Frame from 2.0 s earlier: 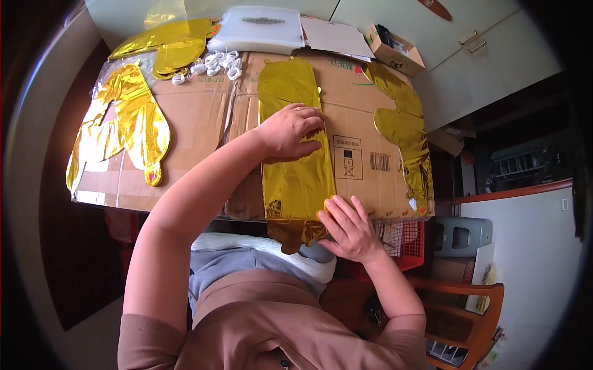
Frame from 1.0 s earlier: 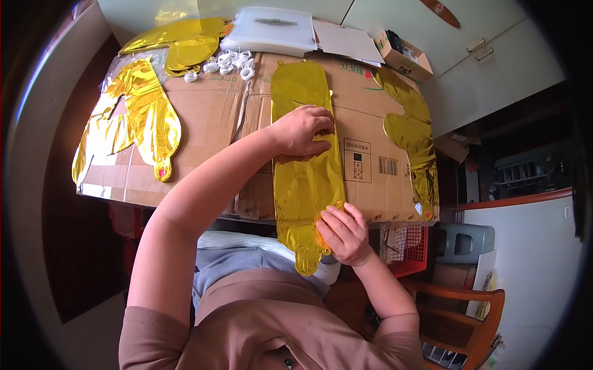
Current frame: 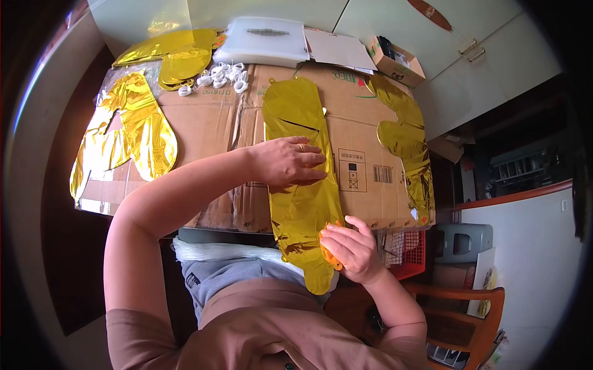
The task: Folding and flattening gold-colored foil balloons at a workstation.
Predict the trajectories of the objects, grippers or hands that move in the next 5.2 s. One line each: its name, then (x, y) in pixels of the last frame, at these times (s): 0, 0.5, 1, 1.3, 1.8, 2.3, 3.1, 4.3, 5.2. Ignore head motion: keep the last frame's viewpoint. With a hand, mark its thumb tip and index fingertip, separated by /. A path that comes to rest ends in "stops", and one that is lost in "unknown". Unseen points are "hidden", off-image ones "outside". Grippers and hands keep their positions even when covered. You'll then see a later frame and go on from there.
long gold foil balloon stack: (302, 183) (304, 179) (302, 143) (301, 134) (300, 132) (292, 138) (293, 136) (291, 138) (287, 140)
left hand: (302, 183)/(325, 174) (303, 180)/(327, 176) (308, 183)/(328, 171) (305, 178)/(320, 168) (286, 165)/(291, 144) (277, 173)/(279, 148) (277, 171)/(275, 143) (259, 181)/(252, 130) (253, 181)/(262, 150)
right hand: (330, 247)/(324, 240) (345, 213)/(339, 200) (328, 136)/(325, 128) (311, 121)/(304, 115) (312, 112)/(308, 111) (297, 117)/(295, 114) (331, 174)/(332, 175) (327, 177)/(334, 184) (329, 177)/(338, 185)

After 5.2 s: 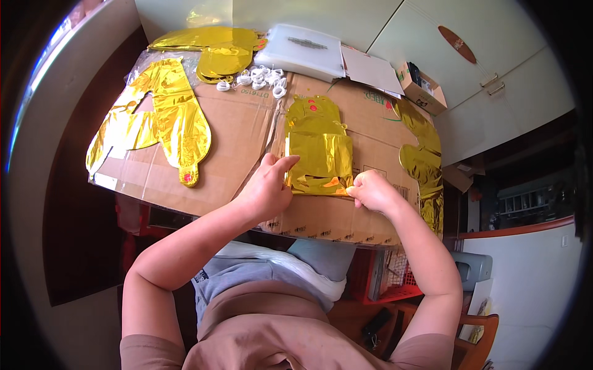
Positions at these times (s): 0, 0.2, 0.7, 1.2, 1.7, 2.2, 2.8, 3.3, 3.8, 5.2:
left hand: (281, 185)/(293, 156) (281, 185)/(291, 157) (304, 185)/(314, 169) (300, 180)/(306, 162) (297, 188)/(299, 169) (293, 189)/(302, 174) (291, 190)/(298, 174) (291, 189)/(300, 171) (286, 191)/(300, 171) (283, 192)/(299, 172)
right hand: (351, 190)/(358, 199) (351, 190)/(359, 197) (351, 190)/(356, 194) (350, 191)/(355, 193) (353, 187)/(357, 192) (348, 184)/(355, 193) (352, 184)/(354, 185) (350, 181)/(354, 184) (342, 173)/(350, 178) (345, 160)/(348, 154)

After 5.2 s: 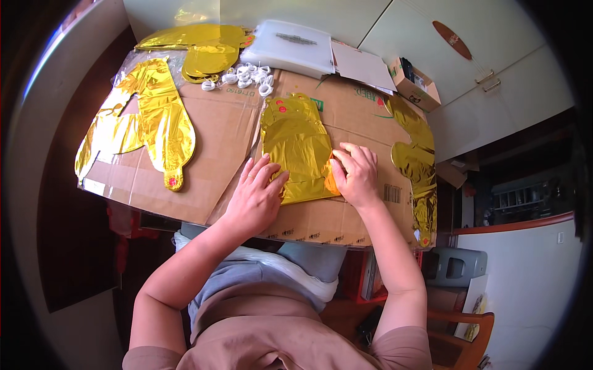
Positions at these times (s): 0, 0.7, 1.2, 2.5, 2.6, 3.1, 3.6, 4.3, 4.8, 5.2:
left hand: (270, 193)/(287, 173) (276, 193)/(285, 173) (271, 193)/(286, 173) (289, 184)/(286, 166) (292, 189)/(298, 168) (282, 205)/(294, 167) (283, 205)/(294, 166) (283, 208)/(294, 168) (283, 202)/(289, 157) (277, 190)/(286, 166)
right hand: (334, 160)/(337, 153) (330, 150)/(336, 151) (329, 149)/(334, 146) (329, 157)/(326, 143) (328, 156)/(325, 142) (331, 158)/(326, 141) (327, 153)/(322, 132) (290, 182)/(305, 140) stops

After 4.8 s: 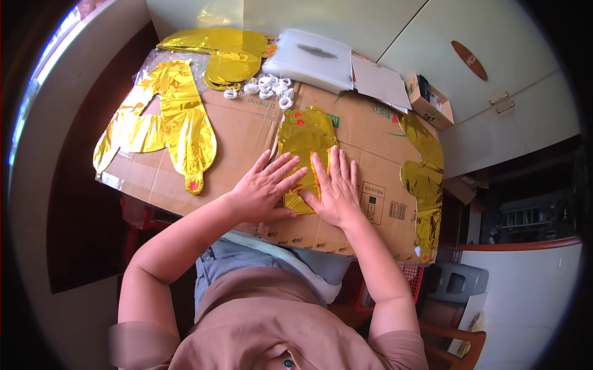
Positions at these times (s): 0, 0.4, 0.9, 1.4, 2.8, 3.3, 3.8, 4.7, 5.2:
long gold foil balloon stack: (307, 159) (307, 159) (311, 164) (313, 163) (312, 212) (312, 208) (322, 192) stops
left hand: (295, 212)/(304, 171) (291, 200)/(300, 179) (289, 201)/(299, 178) (289, 198)/(299, 170) (278, 215)/(286, 212) (279, 217)/(286, 207) (286, 194)/(285, 172) (281, 201)/(291, 165) (279, 201)/(288, 163)
right hand: (302, 192)/(317, 153) (303, 192)/(318, 153) (343, 194)/(353, 186) (337, 191)/(338, 198) (337, 235)/(341, 224) (337, 232)/(340, 227) (341, 223)/(346, 230) (340, 224)/(346, 231) (336, 230)/(337, 226)

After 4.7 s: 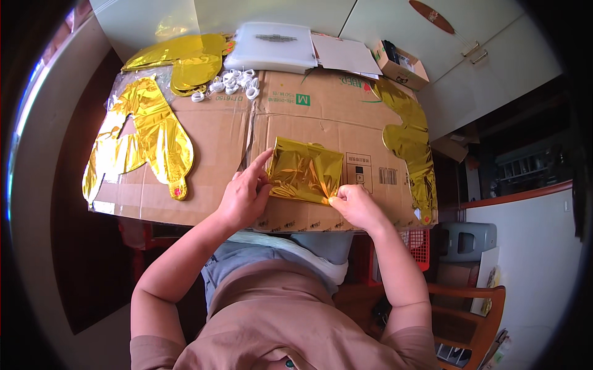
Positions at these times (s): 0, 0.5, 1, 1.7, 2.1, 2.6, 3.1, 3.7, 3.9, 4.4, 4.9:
long gold foil balloon stack: (307, 172) (305, 174) (305, 176) (303, 178) (307, 180) (308, 182) (303, 179) (298, 184) (294, 184) (305, 179) (303, 185)
left hand: (266, 188)/(268, 151) (264, 189)/(265, 150) (264, 189)/(262, 150) (263, 191)/(260, 152) (302, 198)/(314, 173) (303, 196)/(305, 163) (298, 189)/(293, 149) (300, 200)/(289, 156) (275, 182)/(258, 144) (304, 196)/(299, 162) (298, 201)/(289, 163)
right hand: (331, 201)/(339, 206) (329, 207)/(329, 204) (328, 204)/(334, 211) (328, 211)/(335, 214) (326, 211)/(332, 212) (324, 178)/(339, 159) (296, 189)/(321, 159) (304, 190)/(327, 161) (303, 189)/(328, 161) (305, 191)/(329, 162) (307, 194)/(335, 166)

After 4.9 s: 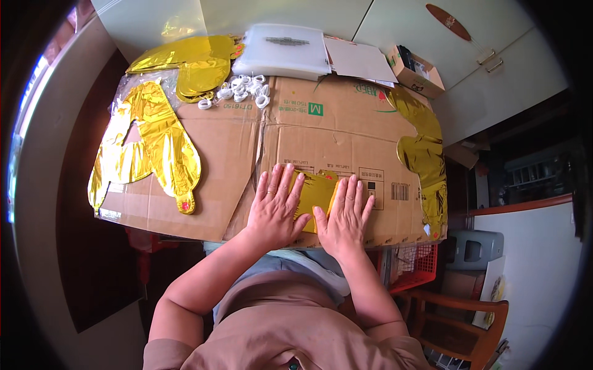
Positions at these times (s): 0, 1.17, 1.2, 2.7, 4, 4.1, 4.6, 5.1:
long gold foil balloon stack: (313, 199) (291, 258) (291, 258) (296, 232) (322, 212) (341, 193) (332, 210) (324, 200)
left hand: (308, 215)/(299, 176) (271, 263)/(288, 253) (275, 264)/(287, 255) (257, 240)/(282, 246) (295, 215)/(303, 200) (314, 191)/(323, 178) (290, 221)/(301, 211) (297, 225)/(296, 206)
right hand: (317, 208)/(347, 180) (305, 257)/(325, 222) (306, 257)/(325, 222) (323, 276)/(321, 271) (357, 241)/(357, 236) (385, 218)/(382, 212) (347, 253)/(349, 249) (349, 202)/(351, 196)

